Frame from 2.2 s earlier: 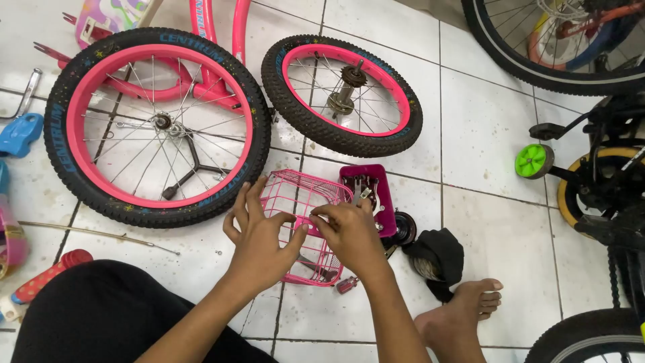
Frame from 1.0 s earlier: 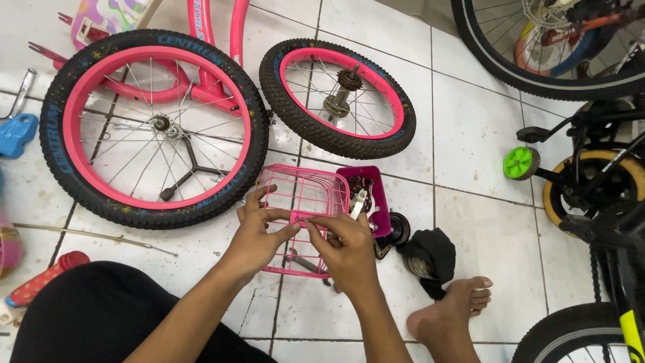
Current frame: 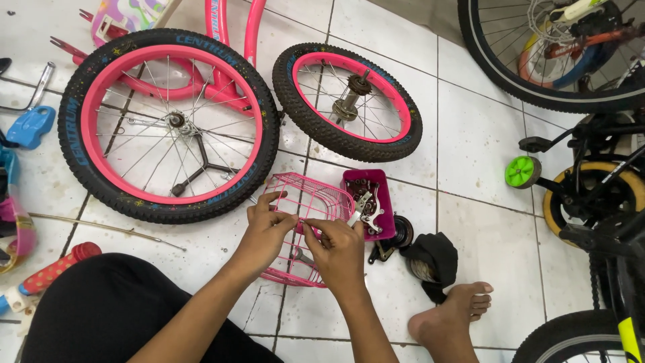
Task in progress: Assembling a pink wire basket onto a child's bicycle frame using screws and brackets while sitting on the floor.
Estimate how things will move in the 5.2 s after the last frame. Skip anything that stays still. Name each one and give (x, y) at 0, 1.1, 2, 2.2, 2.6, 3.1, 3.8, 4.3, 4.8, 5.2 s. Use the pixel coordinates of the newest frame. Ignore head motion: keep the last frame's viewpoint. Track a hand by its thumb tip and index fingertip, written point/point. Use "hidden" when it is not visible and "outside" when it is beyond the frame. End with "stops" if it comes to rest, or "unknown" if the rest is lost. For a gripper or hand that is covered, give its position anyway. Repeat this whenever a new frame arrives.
pink wire basket: (305, 228) (305, 226) (291, 231) (290, 233) (292, 232) (291, 231) (295, 233) stops
bent silver metal bracket: (354, 218) (354, 214) (339, 213) (338, 214) (338, 213) (339, 213) (344, 216) stops
left hand: (295, 218)/(298, 228) (287, 217)/(284, 218) (291, 222)/(285, 216) (289, 222)/(285, 221) (294, 228)/(287, 226) (294, 228)/(289, 227) (301, 232)/(290, 228) (299, 230)/(290, 225) (297, 230)/(289, 224) (294, 234)/(290, 226)
right hand: (304, 227)/(305, 225) (310, 242)/(315, 221) (294, 242)/(303, 225) (295, 243)/(301, 225) (296, 243)/(301, 224) (296, 242)/(301, 223) (300, 249)/(304, 224) (299, 238)/(301, 227) stops

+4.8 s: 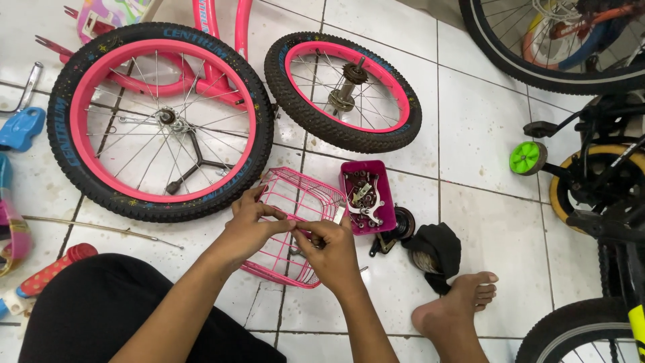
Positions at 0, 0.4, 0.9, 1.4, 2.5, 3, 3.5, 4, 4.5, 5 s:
bent silver metal bracket: (339, 215) (339, 215) (341, 216) hidden (317, 224) (315, 227) (304, 220) (327, 220) stops
left hand: (292, 226)/(285, 221) (290, 231)/(287, 223) (289, 225)/(286, 222) (291, 222)/(289, 226) (290, 218)/(287, 223) (291, 219)/(288, 222) (293, 218)/(290, 220) (294, 215)/(292, 219) stops
right hand: (294, 235)/(292, 227) (295, 235)/(294, 226) (294, 237)/(297, 228) (323, 231)/(315, 216) (310, 243)/(305, 222) (298, 244)/(305, 225) (296, 254)/(307, 224) (240, 290)/(235, 276) (216, 278)/(213, 261) (220, 278)/(216, 262)

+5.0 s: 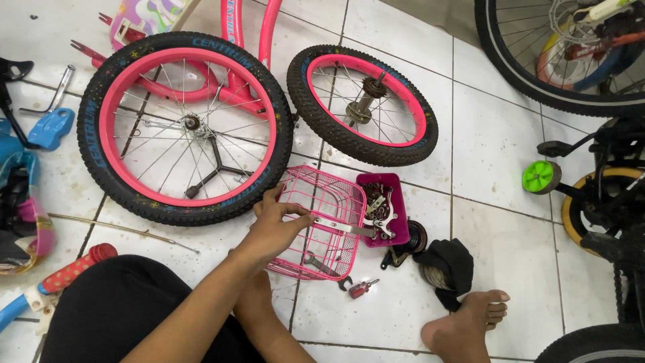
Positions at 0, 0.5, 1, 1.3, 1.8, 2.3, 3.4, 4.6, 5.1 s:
pink wire basket: (316, 223) (317, 223) (318, 223) (319, 223) (319, 229) (316, 230) (321, 230) (318, 238) (313, 235)
bent silver metal bracket: (344, 227) (345, 227) (346, 227) (346, 227) (349, 233) (337, 231) (350, 235) (350, 248) (351, 249)
left hand: (314, 219)/(310, 218) (315, 220)/(310, 218) (315, 220)/(310, 218) (313, 220)/(310, 223) (318, 226)/(313, 223) (315, 227)/(311, 226) (318, 228)/(314, 229) (313, 245)/(310, 248) (315, 245)/(310, 247)
right hand: (236, 282)/(232, 266) (236, 288)/(230, 272) (240, 287)/(233, 272) (251, 299)/(244, 283) (381, 244)/(375, 237) (341, 227)/(331, 221) (393, 192)/(389, 190) (304, 147)/(287, 134) (294, 158)/(299, 153)

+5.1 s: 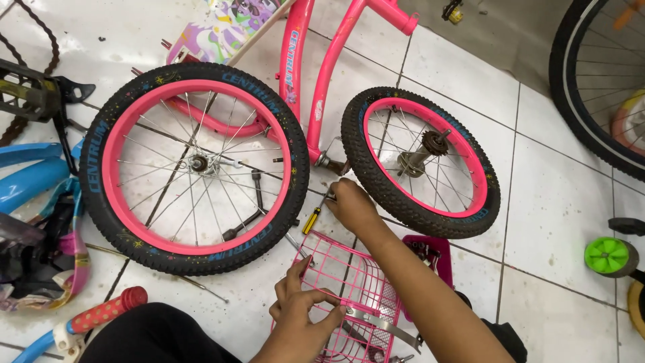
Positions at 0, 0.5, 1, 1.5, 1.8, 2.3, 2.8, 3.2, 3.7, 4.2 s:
bent silver metal bracket: (383, 325) (383, 321) (385, 322) (386, 323) (386, 322) (375, 307) hidden hidden hidden hidden
left hand: (344, 314)/(338, 313) (347, 316)/(339, 316) (346, 317)/(341, 319) (346, 316)/(341, 320) (348, 314)/(342, 316) (344, 299)/(337, 297) (342, 303)/(337, 299) (344, 303)/(338, 299) (347, 301)/(340, 296) (352, 300)/(342, 297)
right hand: (330, 205)/(335, 200) (332, 202)/(323, 188) (330, 196)/(318, 193) (328, 202)/(321, 194) (332, 207)/(322, 196) (363, 261)/(354, 250) (356, 324)/(348, 314) (356, 318)/(351, 313) (354, 313)/(350, 305) (354, 310)/(349, 307)

